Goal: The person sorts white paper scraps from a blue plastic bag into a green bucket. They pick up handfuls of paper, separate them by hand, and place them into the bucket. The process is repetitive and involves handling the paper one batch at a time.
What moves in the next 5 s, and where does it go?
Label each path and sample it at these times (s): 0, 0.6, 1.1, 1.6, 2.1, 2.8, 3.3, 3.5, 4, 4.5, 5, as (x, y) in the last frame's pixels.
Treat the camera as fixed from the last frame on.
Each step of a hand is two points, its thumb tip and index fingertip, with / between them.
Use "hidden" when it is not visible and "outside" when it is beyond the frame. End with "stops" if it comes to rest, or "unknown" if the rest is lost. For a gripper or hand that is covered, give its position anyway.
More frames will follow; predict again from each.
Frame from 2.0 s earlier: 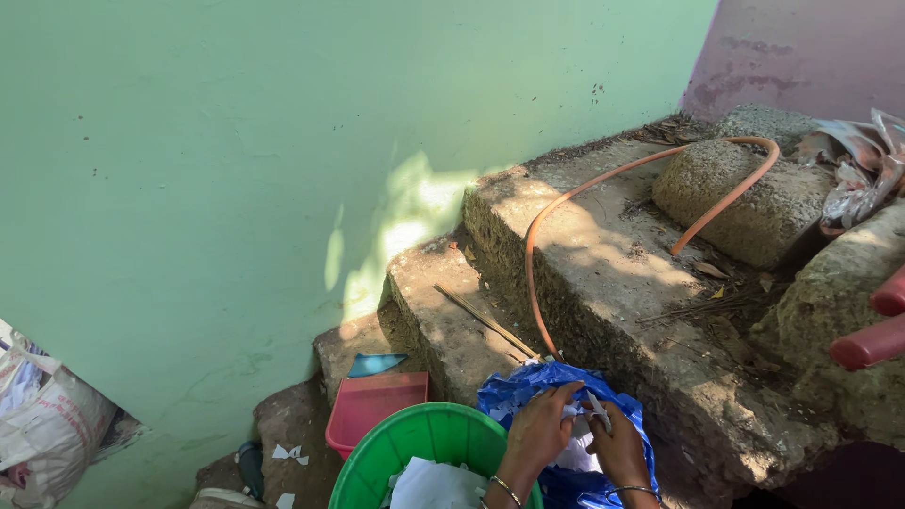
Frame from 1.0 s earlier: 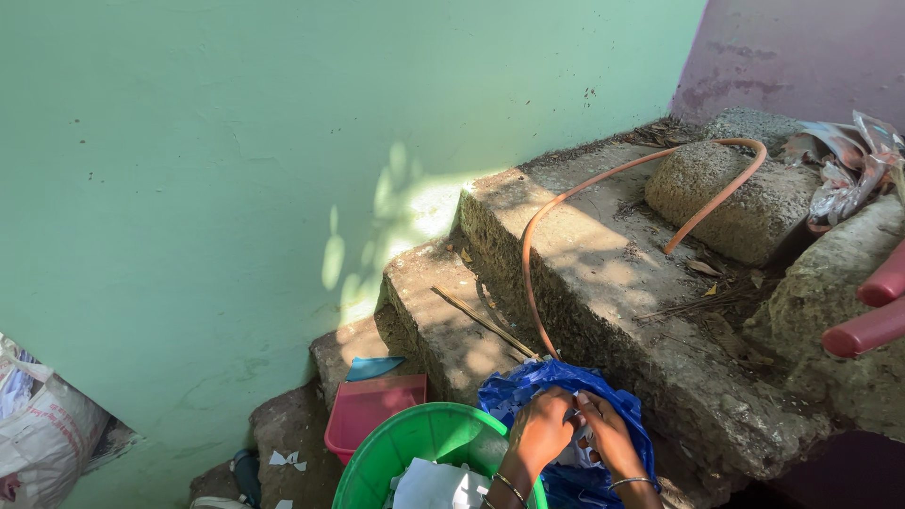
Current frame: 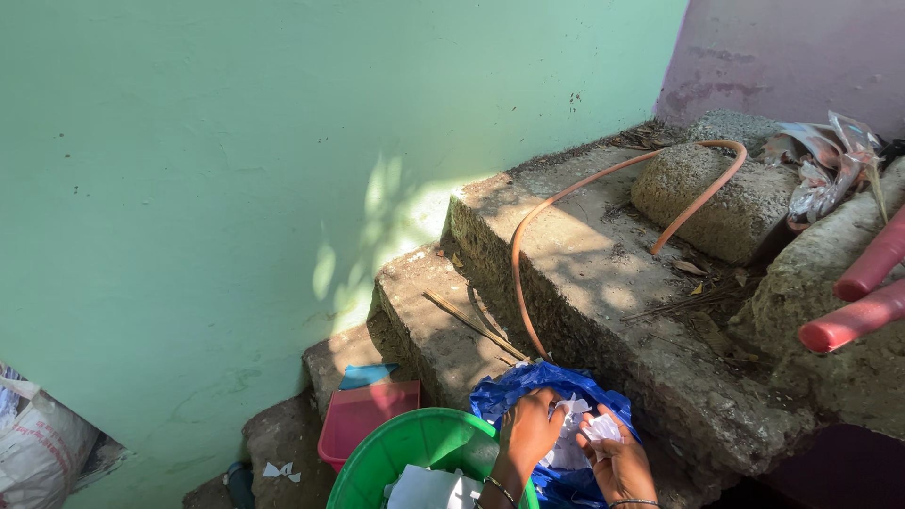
handful of white paper scraps: (600, 428) (586, 422) (592, 419) (596, 417) (584, 414) (575, 407) (581, 406) (586, 405) (578, 403) (570, 401) (563, 392)
left hand: (564, 407)/(556, 400) (565, 408)/(563, 406) (561, 401)/(559, 401) (545, 397)/(554, 385) (547, 402)/(558, 388) (558, 406)/(562, 393) (556, 395)/(554, 395) (553, 396)/(550, 397) (559, 399)/(546, 400) (547, 397)/(547, 394) (548, 397)/(554, 388)
right hand: (596, 442)/(602, 411) (584, 417)/(583, 407) (589, 415)/(588, 407) (593, 418)/(590, 403) (589, 437)/(588, 391) (574, 410)/(575, 394) (580, 402)/(581, 401) (587, 400)/(587, 401) (581, 404)/(588, 415) (576, 407)/(571, 397) (579, 390)/(574, 374)

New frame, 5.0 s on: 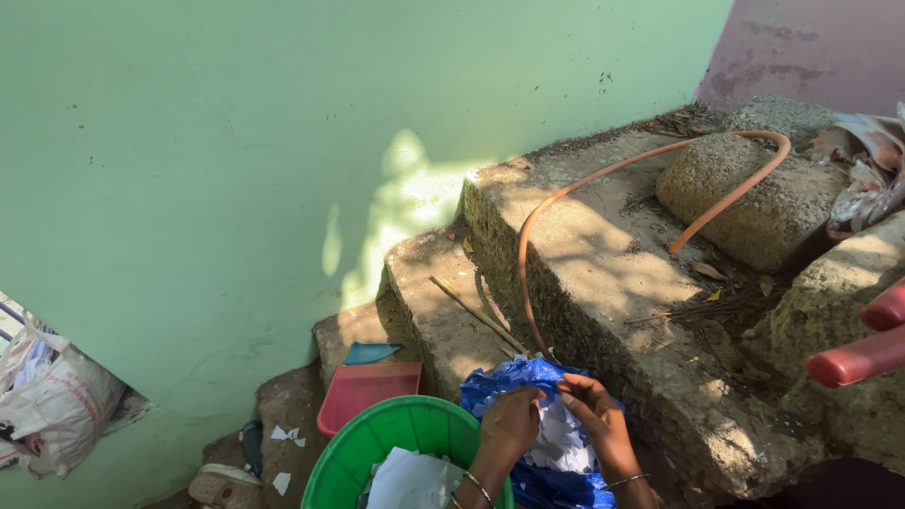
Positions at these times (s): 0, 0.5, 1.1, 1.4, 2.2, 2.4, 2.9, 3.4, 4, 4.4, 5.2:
white paper sheet: (413, 482) (413, 482) (413, 482) (413, 482) (413, 482) (412, 477) (411, 468) (431, 471) (424, 473) stops
left hand: (535, 403)/(543, 394) (538, 421)/(541, 397) (523, 411)/(543, 396) (526, 415)/(544, 399) (507, 386)/(519, 379) (445, 400)/(453, 393) (411, 479)/(407, 469) (405, 479)/(409, 474) stops
right hand: (568, 399)/(566, 381) (558, 450)/(547, 443) (581, 440)/(567, 405) (569, 436)/(558, 399) (522, 424)/(513, 414) (454, 448)/(454, 446) (430, 501)/(415, 475) outside outside/(428, 491) outside/(424, 508) outside

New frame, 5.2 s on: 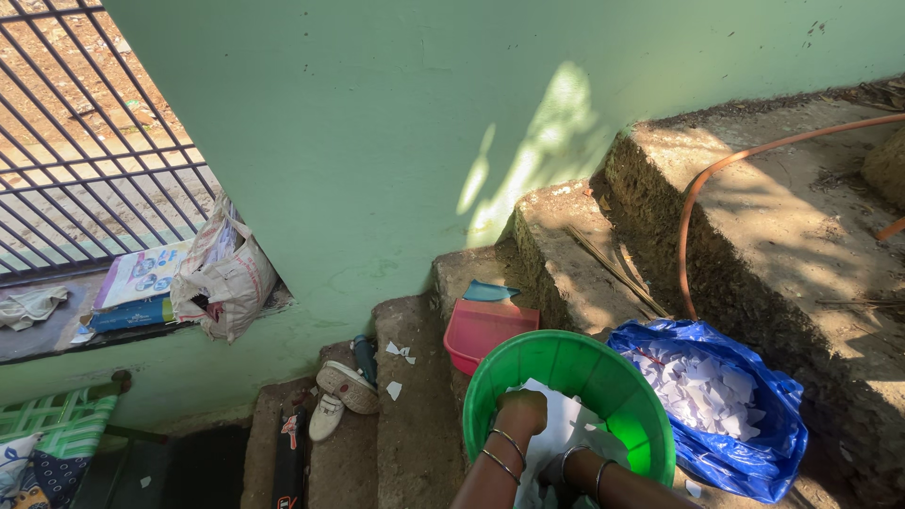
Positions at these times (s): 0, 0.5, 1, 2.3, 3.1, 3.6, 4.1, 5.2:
left hand: (529, 418)/(533, 416) (532, 418)/(534, 417) (533, 415)/(534, 413) (761, 366)/(759, 353) (742, 380)/(736, 365) (727, 379)/(711, 377) (742, 367)/(734, 368) (724, 373)/(712, 373)
right hand: outside/(541, 494) outside/(543, 492) (563, 466)/(547, 437) (751, 399)/(754, 388) (728, 406)/(734, 399) (738, 399)/(736, 390) (740, 389)/(748, 386) (747, 391)/(751, 388)

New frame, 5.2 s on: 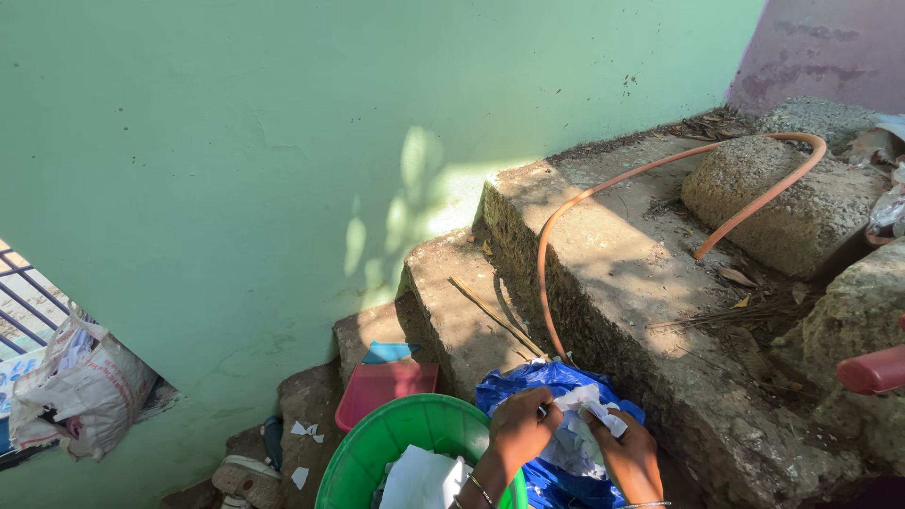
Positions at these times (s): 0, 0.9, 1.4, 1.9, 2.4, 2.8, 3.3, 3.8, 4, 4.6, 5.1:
left hand: (557, 407)/(549, 409) (554, 419)/(541, 422) (559, 418)/(559, 397) (571, 412)/(564, 407) (562, 414)/(561, 400) (576, 424)/(573, 405) (565, 401)/(545, 409) (556, 400)/(548, 404) (554, 402)/(556, 396) (564, 405)/(549, 409) (557, 408)/(553, 399)

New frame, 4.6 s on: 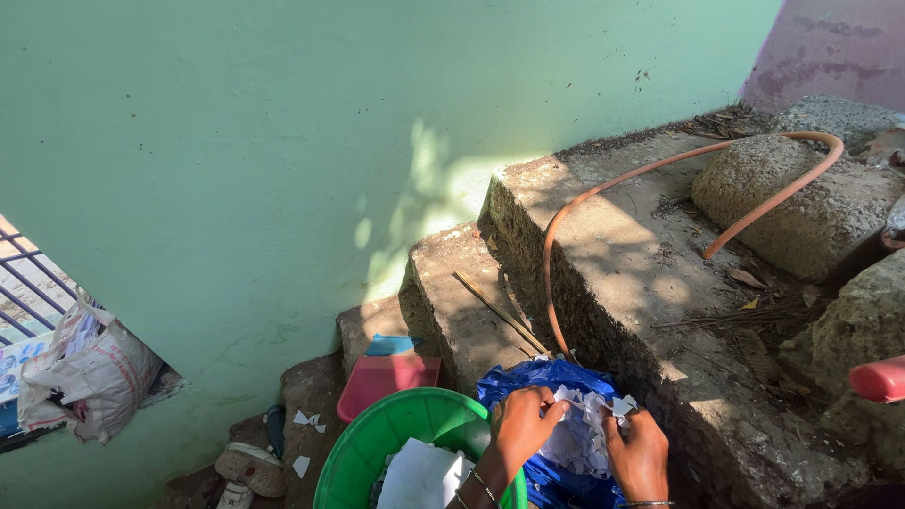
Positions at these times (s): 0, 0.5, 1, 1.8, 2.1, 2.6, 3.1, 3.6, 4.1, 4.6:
left hand: (567, 406)/(551, 409) (560, 408)/(556, 398) (547, 412)/(560, 392) (568, 407)/(557, 411) (557, 421)/(570, 394) (563, 405)/(557, 403) (556, 413)/(563, 396) (579, 422)/(567, 399) (560, 411)/(552, 403) (552, 406)/(551, 395)
right hand: (606, 415)/(610, 410) (604, 416)/(605, 409) (601, 416)/(603, 406) (589, 421)/(592, 404) (584, 420)/(586, 396) (584, 417)/(595, 398) (594, 414)/(596, 388) (586, 414)/(586, 394) (578, 417)/(582, 400) (593, 411)/(596, 393)

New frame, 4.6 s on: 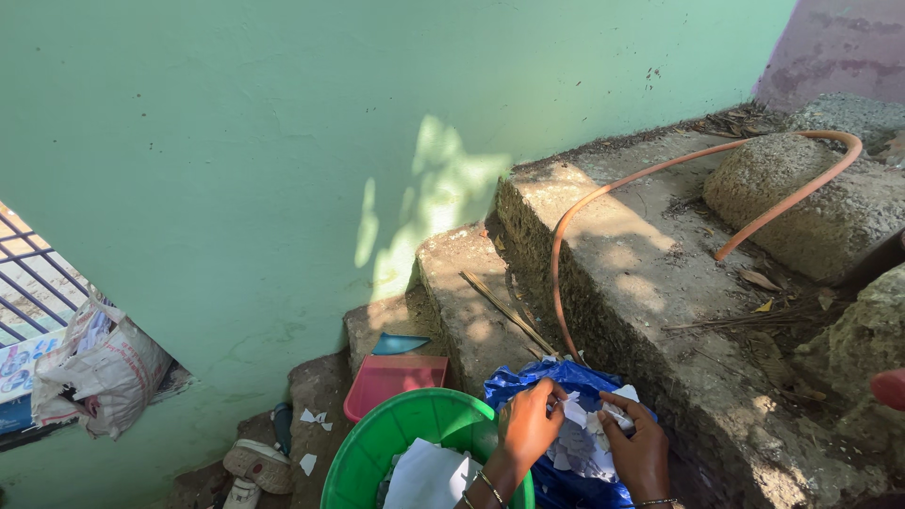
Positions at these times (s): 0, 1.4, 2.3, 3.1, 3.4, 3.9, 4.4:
handful of white paper scraps: (615, 416) (600, 414) (597, 411) (610, 414) (607, 415) (598, 416) (595, 411)
left hand: (560, 407)/(559, 395) (577, 433)/(581, 389) (573, 413)/(571, 401) (568, 415)/(566, 403) (565, 416)/(569, 397) (563, 412)/(569, 397) (572, 421)/(574, 405)
right hand: (601, 412)/(605, 394) (595, 424)/(589, 390) (592, 413)/(598, 389) (601, 410)/(605, 385) (601, 413)/(600, 390) (597, 424)/(588, 391) (591, 413)/(583, 393)

